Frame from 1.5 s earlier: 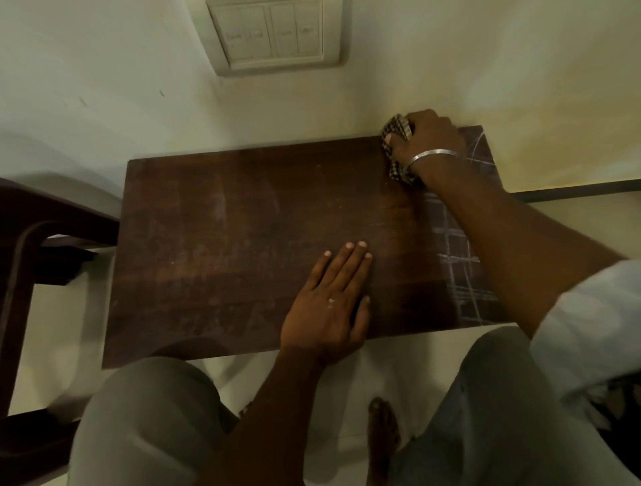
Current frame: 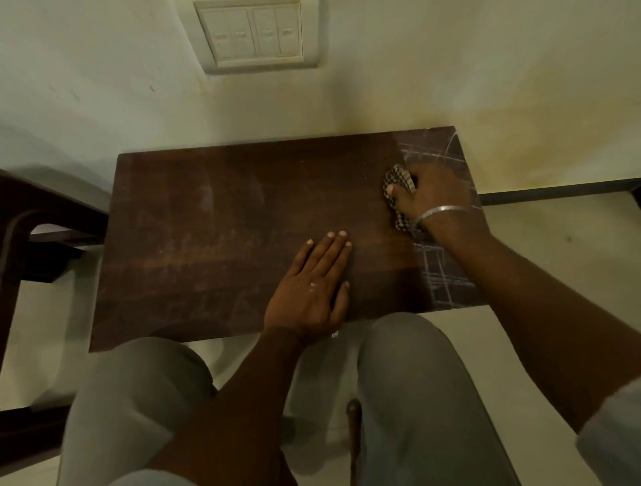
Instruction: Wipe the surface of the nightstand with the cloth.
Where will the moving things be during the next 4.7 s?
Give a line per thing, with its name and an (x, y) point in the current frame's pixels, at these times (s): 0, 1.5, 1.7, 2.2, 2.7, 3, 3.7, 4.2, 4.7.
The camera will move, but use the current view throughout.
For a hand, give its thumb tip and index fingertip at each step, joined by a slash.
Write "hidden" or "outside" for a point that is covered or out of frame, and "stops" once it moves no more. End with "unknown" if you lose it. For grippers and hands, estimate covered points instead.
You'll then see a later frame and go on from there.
checkered cloth: (401, 197) (412, 226) (419, 260) (422, 243) (430, 270) (439, 273) (456, 278) (441, 280) (447, 274)
right hand: (389, 187)/(402, 174) (399, 214)/(411, 201) (408, 247)/(416, 238) (410, 233)/(421, 226) (420, 259)/(428, 251) (432, 262)/(440, 254) (444, 266)/(453, 250) (434, 270)/(445, 251) (437, 264)/(450, 245)

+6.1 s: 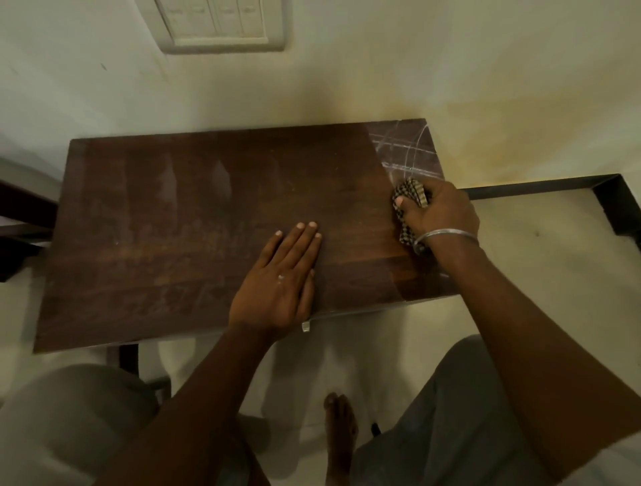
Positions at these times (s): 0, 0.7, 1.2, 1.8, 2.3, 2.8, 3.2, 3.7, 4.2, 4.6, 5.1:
checkered cloth: (411, 210) (399, 174) (388, 148) (376, 133) (399, 151) (406, 146) (416, 178) (421, 188) (425, 207) (434, 237) (457, 272)
left hand: (311, 270)/(315, 233) (312, 270)/(315, 234) (311, 270)/(316, 232) (310, 270)/(316, 234) (310, 271)/(316, 235) (309, 271)/(315, 233) (310, 270)/(316, 233) (310, 269)/(316, 234) (309, 269)/(315, 234) (311, 270)/(317, 235) (326, 274)/(316, 237)
right hand: (398, 195)/(409, 184) (386, 163)/(399, 152) (374, 135)/(388, 128) (365, 121)/(380, 119) (385, 141)/(401, 130) (393, 137)/(410, 126) (406, 169)/(422, 152) (411, 178)/(424, 161) (415, 199)/(430, 178) (422, 230)/(435, 211) (445, 265)/(456, 239)

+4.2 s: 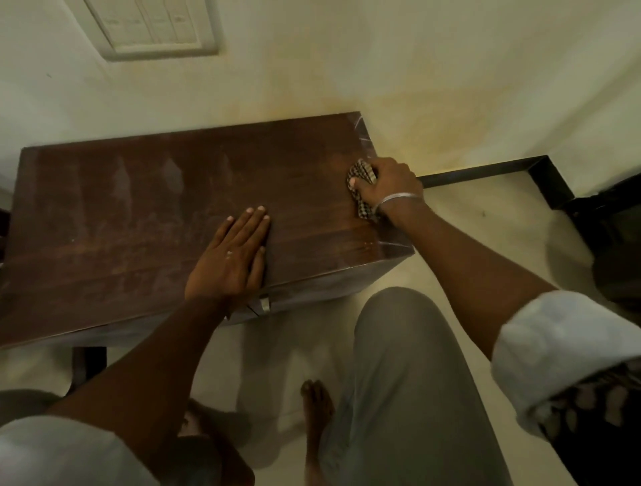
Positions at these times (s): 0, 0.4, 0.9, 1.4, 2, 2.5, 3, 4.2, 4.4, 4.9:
checkered cloth: (363, 185) (371, 210) (392, 238) (385, 183) (359, 116) (356, 148) (342, 239) (201, 254) (278, 221) (189, 163)
left hand: (260, 247)/(264, 217) (262, 248)/(266, 217) (275, 250)/(266, 220) (294, 249)/(285, 212) (292, 248)/(284, 209) (275, 241)/(270, 211) (230, 240)/(225, 214) (77, 267)/(63, 248) (43, 260)/(22, 247) (45, 222)/(20, 204)
right hand: (351, 178)/(364, 160) (358, 204)/(370, 187) (380, 232)/(389, 210) (382, 186)/(383, 172) (355, 119)/(359, 108) (352, 155)/(358, 139) (338, 245)/(347, 225) (194, 266)/(200, 248) (270, 221)/(282, 203) (183, 164)/(192, 146)

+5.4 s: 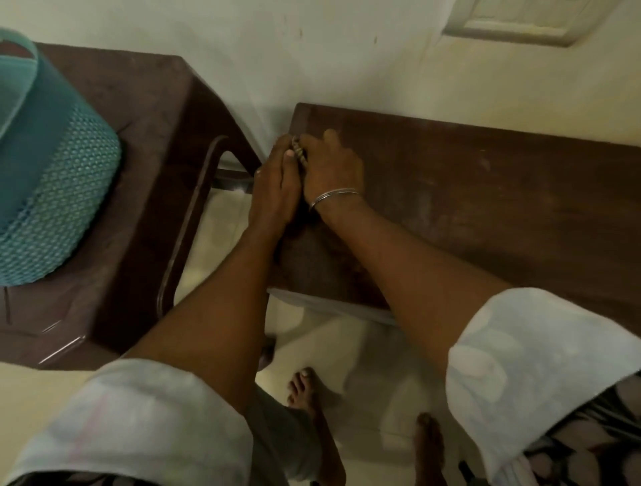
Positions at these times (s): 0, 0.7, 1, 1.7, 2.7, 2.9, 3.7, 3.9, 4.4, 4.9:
checkered cloth: (299, 152) (418, 211) (473, 203) (344, 285) (491, 352) (477, 353) (468, 350) (455, 347) (469, 352) (450, 346)
left hand: (288, 150)/(299, 148) (351, 266)/(329, 225) (296, 239)/(276, 208) (320, 258)/(304, 224) (462, 274)/(454, 233) (459, 272)/(455, 232) (454, 270)/(453, 235) stops
right hand: (300, 152)/(299, 143) (409, 217)/(416, 198) (471, 207)/(484, 188) (335, 301)/(341, 280) (479, 352)/(500, 348) (464, 346)/(492, 344) (453, 344)/(477, 336) (445, 346)/(462, 338) (455, 342)/(474, 341) (449, 342)/(465, 334)

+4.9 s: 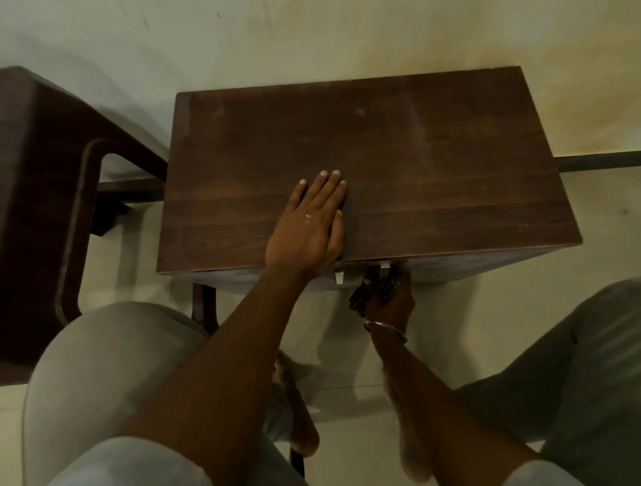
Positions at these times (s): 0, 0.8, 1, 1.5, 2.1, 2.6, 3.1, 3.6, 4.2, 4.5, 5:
checkered cloth: (376, 287) (368, 290) (343, 301) (334, 292) (334, 288) (333, 287) (337, 286) (334, 288) (333, 287) (349, 298) (415, 246)
left hand: (338, 210)/(340, 182) (337, 210)/(338, 183) (336, 211)/(338, 182) (336, 211)/(338, 182) (335, 210)/(338, 182) (336, 208)/(337, 182) (335, 208)/(337, 183) (334, 208)/(337, 182) (334, 210)/(337, 184) (334, 211)/(337, 186) (345, 228)/(340, 205)
right hand: (373, 283)/(387, 272) (362, 281)/(384, 282) (333, 295)/(353, 289) (330, 283)/(343, 279) (325, 279)/(344, 276) (324, 279)/(341, 272) (329, 280)/(343, 272) (326, 279)/(341, 274) (324, 281)/(339, 270) (339, 292)/(351, 280) (403, 241)/(431, 227)

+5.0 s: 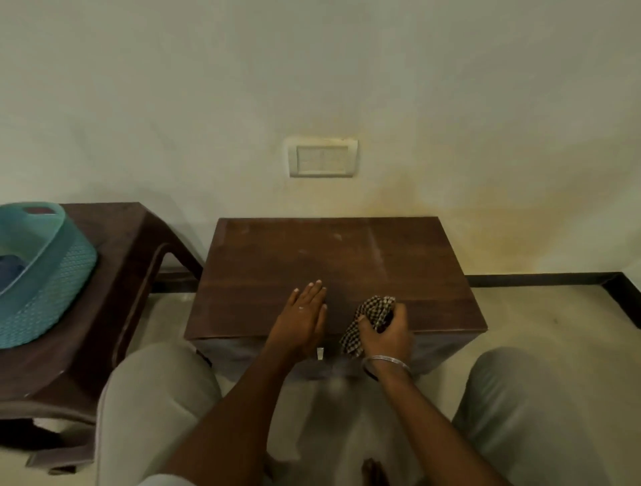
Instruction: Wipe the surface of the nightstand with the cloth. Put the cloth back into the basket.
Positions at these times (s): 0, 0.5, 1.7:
checkered cloth: (370, 321) (386, 271) outside
left hand: (325, 307)/(323, 295) (288, 269)/(284, 244) outside
right hand: (362, 317)/(379, 308) (381, 276)/(400, 256) outside

